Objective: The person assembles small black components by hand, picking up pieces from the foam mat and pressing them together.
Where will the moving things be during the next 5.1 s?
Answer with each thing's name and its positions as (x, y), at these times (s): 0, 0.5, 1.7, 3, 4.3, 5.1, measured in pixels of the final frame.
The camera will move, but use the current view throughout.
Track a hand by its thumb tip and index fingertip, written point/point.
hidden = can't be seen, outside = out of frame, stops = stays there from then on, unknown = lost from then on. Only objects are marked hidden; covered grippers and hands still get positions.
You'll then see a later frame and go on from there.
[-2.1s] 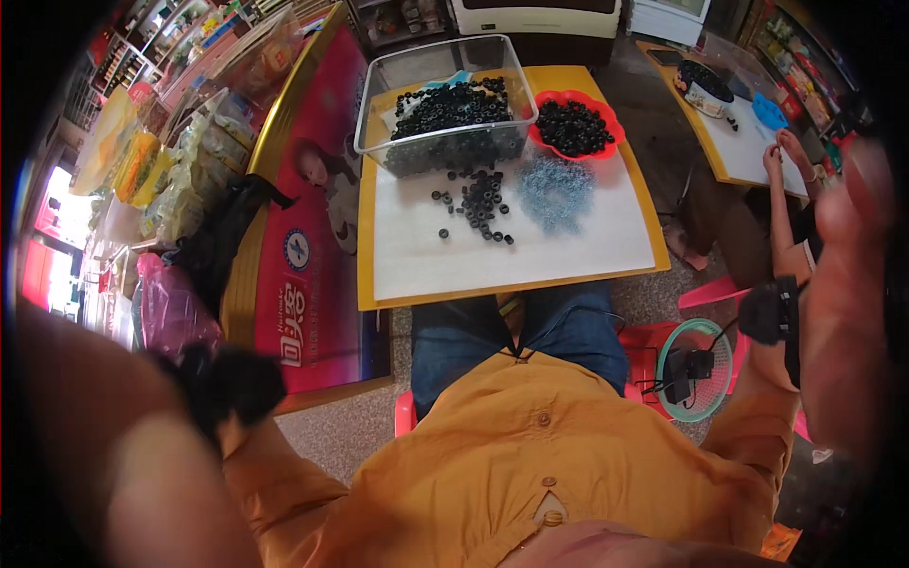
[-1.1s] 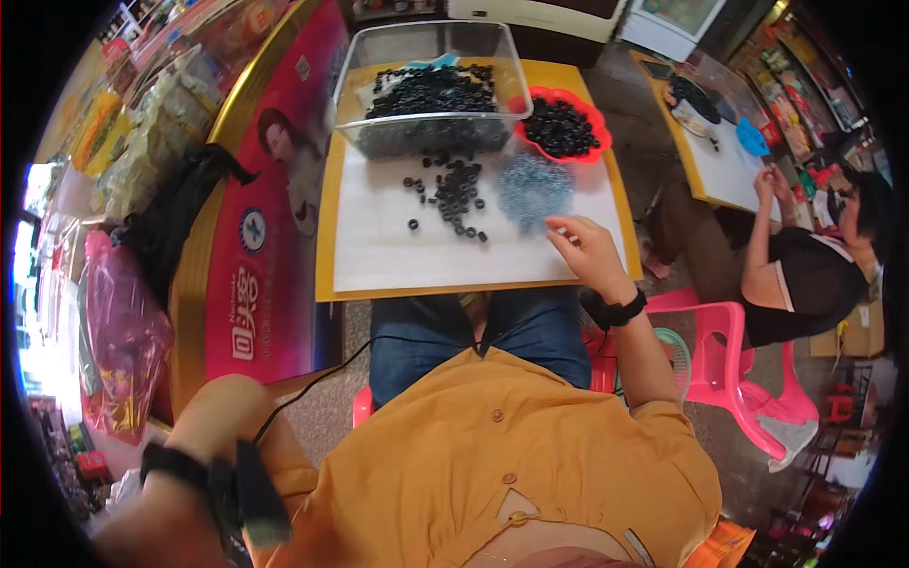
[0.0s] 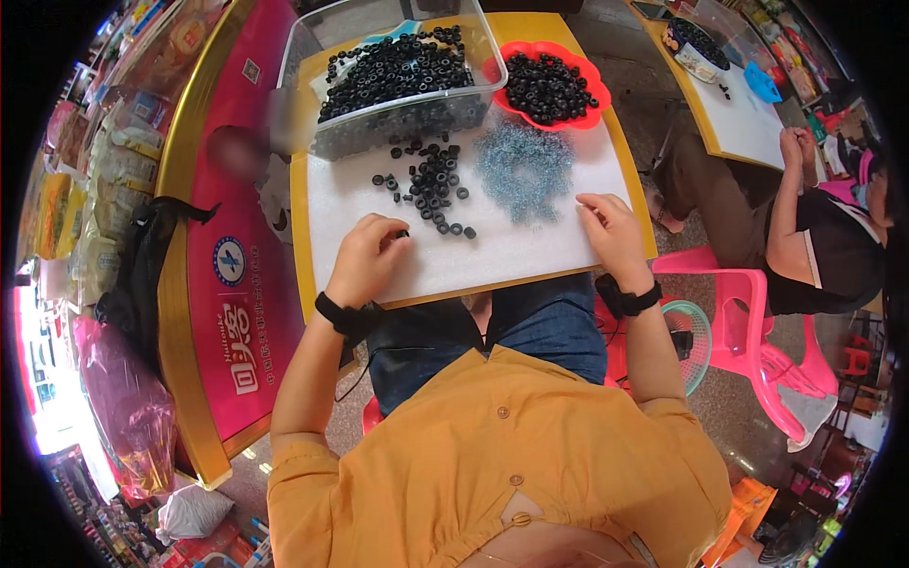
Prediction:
black plastic ring: (402, 233) (430, 233) (458, 246) (457, 254) (454, 261) (450, 252)
left hand: (405, 241)/(404, 228) (434, 243)/(433, 231) (471, 257)/(467, 236) (473, 265)/(469, 244) (473, 270)/(473, 249) (467, 262)/(465, 240)
right hand: (587, 209)/(583, 201) (552, 233)/(548, 225) (504, 230)/(493, 222) (506, 268)/(495, 249) (489, 257)/(477, 246) (482, 232)/(479, 220)

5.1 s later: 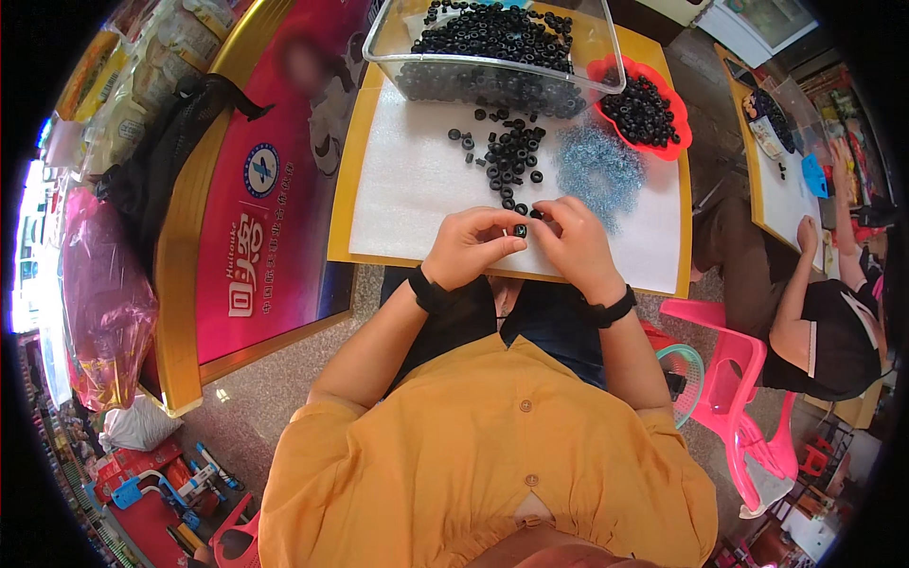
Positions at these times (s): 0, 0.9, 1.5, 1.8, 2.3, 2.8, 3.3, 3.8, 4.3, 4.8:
black plastic ring: (520, 230) (524, 235) (521, 237) (520, 236) (521, 232) (528, 244) (526, 248) (529, 252) (536, 266) (539, 270)
small black plastic cap: (535, 214) (546, 172) (578, 220) (580, 223) (563, 229) (540, 242) (537, 247) (538, 252) (542, 266) (544, 270)
left hand: (519, 245)/(523, 223) (520, 250)/(524, 229) (520, 250)/(521, 228) (518, 251)/(522, 229) (521, 247)/(522, 225) (529, 257)/(530, 232) (524, 258)/(530, 235) (527, 264)/(530, 240) (533, 279)/(538, 253) (536, 284)/(542, 257)
right hand: (540, 220)/(540, 208) (536, 180)/(532, 168) (581, 224)/(572, 209) (582, 228)/(575, 210) (564, 235)/(560, 217) (541, 252)/(539, 233) (538, 261)/(537, 239) (548, 254)/(543, 246) (550, 262)/(542, 244) (543, 261)/(536, 266)

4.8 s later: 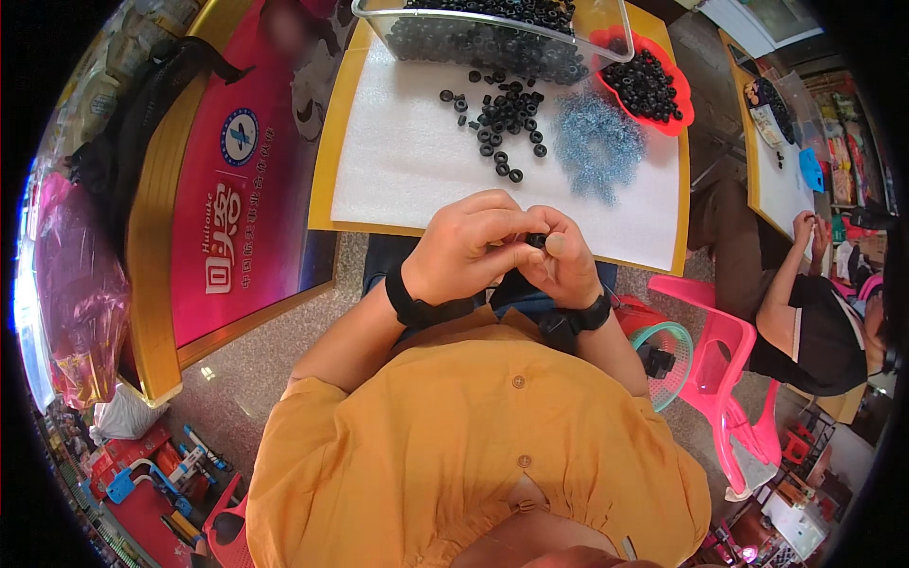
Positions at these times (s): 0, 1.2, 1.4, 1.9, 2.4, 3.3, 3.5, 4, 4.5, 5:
black plastic ring: (535, 240) (524, 228) (579, 165) hidden hidden hidden hidden hidden hidden hidden
black plastic ring: (503, 169) (503, 169) (503, 169) (503, 169) (503, 169) (497, 184) (497, 184) (497, 185) (496, 196) (495, 188)
left hand: (532, 255)/(539, 227) (521, 241)/(530, 213) (500, 203)/(503, 184) (499, 197)/(502, 186) (499, 199)/(502, 188) (500, 196)/(500, 172) (504, 198)/(501, 174) (500, 199)/(502, 172) (499, 209)/(508, 190) (494, 198)/(501, 178)
right hand: (540, 231)/(532, 236) (540, 220)/(530, 229) (588, 159)/(581, 167) (610, 117)/(610, 106) (534, 146)/(541, 141) (552, 118)/(551, 117) (554, 117)/(557, 119) (543, 169)/(538, 159) (513, 202)/(505, 188) (513, 205)/(500, 182)

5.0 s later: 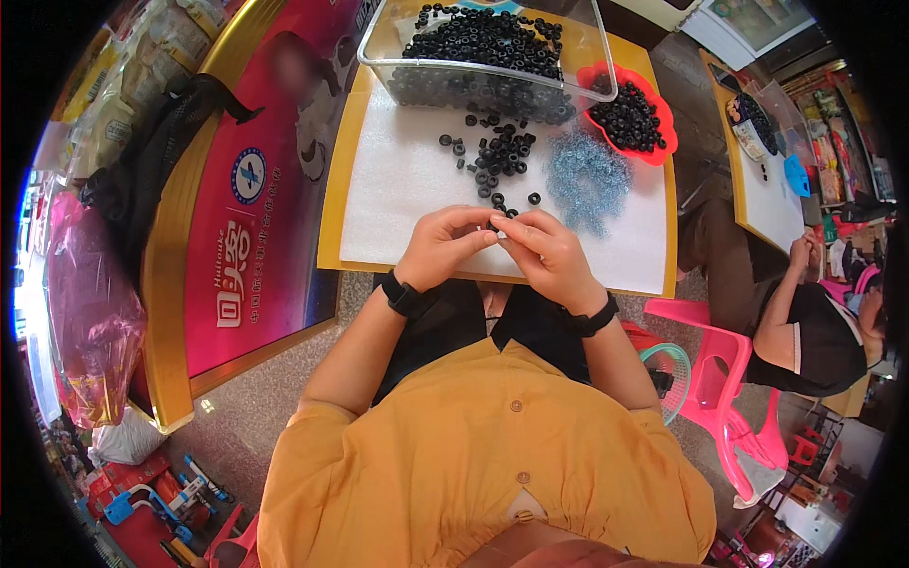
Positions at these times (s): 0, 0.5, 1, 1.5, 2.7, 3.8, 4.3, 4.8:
black plastic ring: (493, 227) (493, 221) (491, 222) (493, 225) (498, 236) (502, 245) (499, 237) (497, 235)
small black plastic cap: (460, 163) (460, 163) (465, 155) (526, 219) (504, 234) hidden hidden hidden
left hand: (493, 236)/(498, 217) (493, 234)/(497, 213) (492, 235)/(497, 214) (496, 239)/(500, 217) (499, 244)/(505, 222) (501, 257)/(514, 233) (497, 250)/(504, 228) (496, 246)/(505, 224)
right hand: (510, 243)/(498, 222) (485, 165)/(479, 161) (477, 161)/(466, 150) (529, 229)/(524, 213) (516, 239)/(512, 227) (515, 240)/(504, 241) (512, 227)/(502, 237) (509, 224)/(497, 231)

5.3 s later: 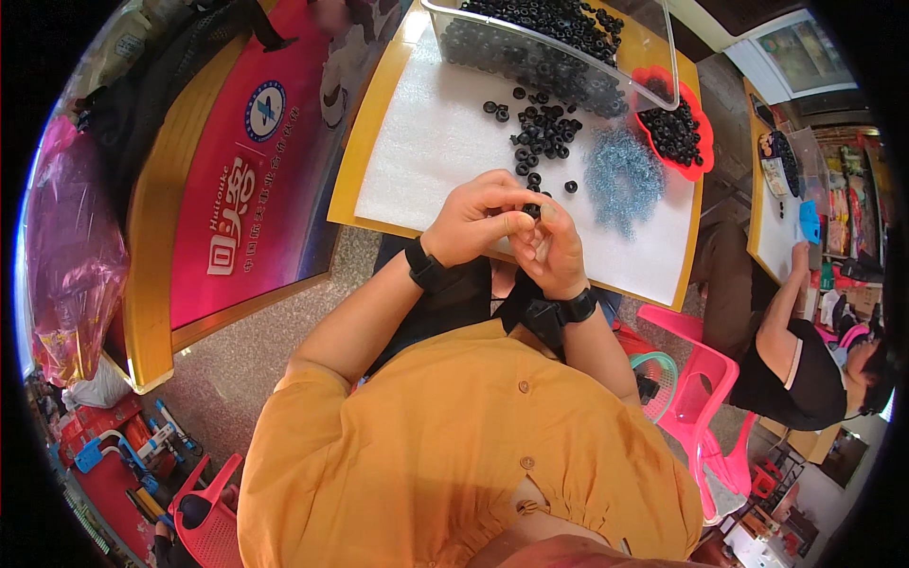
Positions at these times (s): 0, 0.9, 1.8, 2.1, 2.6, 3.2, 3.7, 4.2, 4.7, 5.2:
black plastic ring: (545, 197) (545, 197) (545, 197) (545, 197) (545, 197) (545, 197) (545, 197) (545, 197) (539, 203) (534, 222)
right hand: (547, 203)/(522, 207) (544, 205)/(523, 210) (557, 202)/(525, 215) (560, 205)/(524, 220) (548, 202)/(522, 226) (539, 202)/(523, 227) (685, 140)/(684, 137) (585, 131)/(576, 116) (542, 205)/(542, 201) (540, 225)/(537, 221)

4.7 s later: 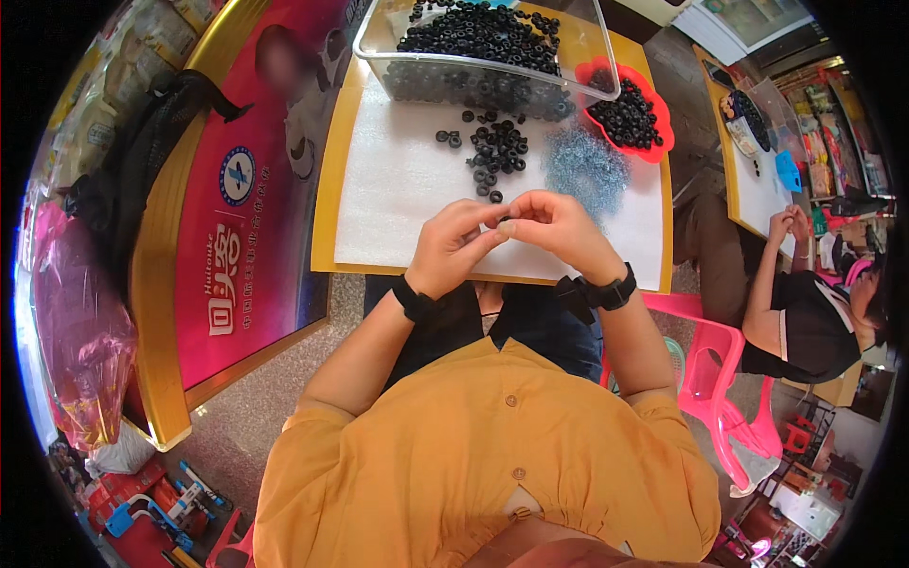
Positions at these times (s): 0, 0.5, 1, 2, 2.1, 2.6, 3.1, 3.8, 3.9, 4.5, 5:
black plastic ring: (504, 220) (504, 239) stops
left hand: (499, 234)/(505, 208) (497, 248)/(511, 227) (493, 253)/(500, 234) (496, 253)/(500, 232) (497, 253)/(501, 231) (497, 254)/(501, 233) (496, 253)/(501, 232) (500, 251)/(505, 229) stops
right hand: (508, 221)/(508, 217) (509, 240)/(507, 237) (596, 219)/(595, 214) (616, 224)/(619, 218) (617, 223)/(619, 217) (625, 230)/(625, 226) (625, 237)/(623, 229) (519, 253)/(519, 242) (516, 252)/(516, 242) (512, 246)/(510, 233) (518, 244)/(514, 229)

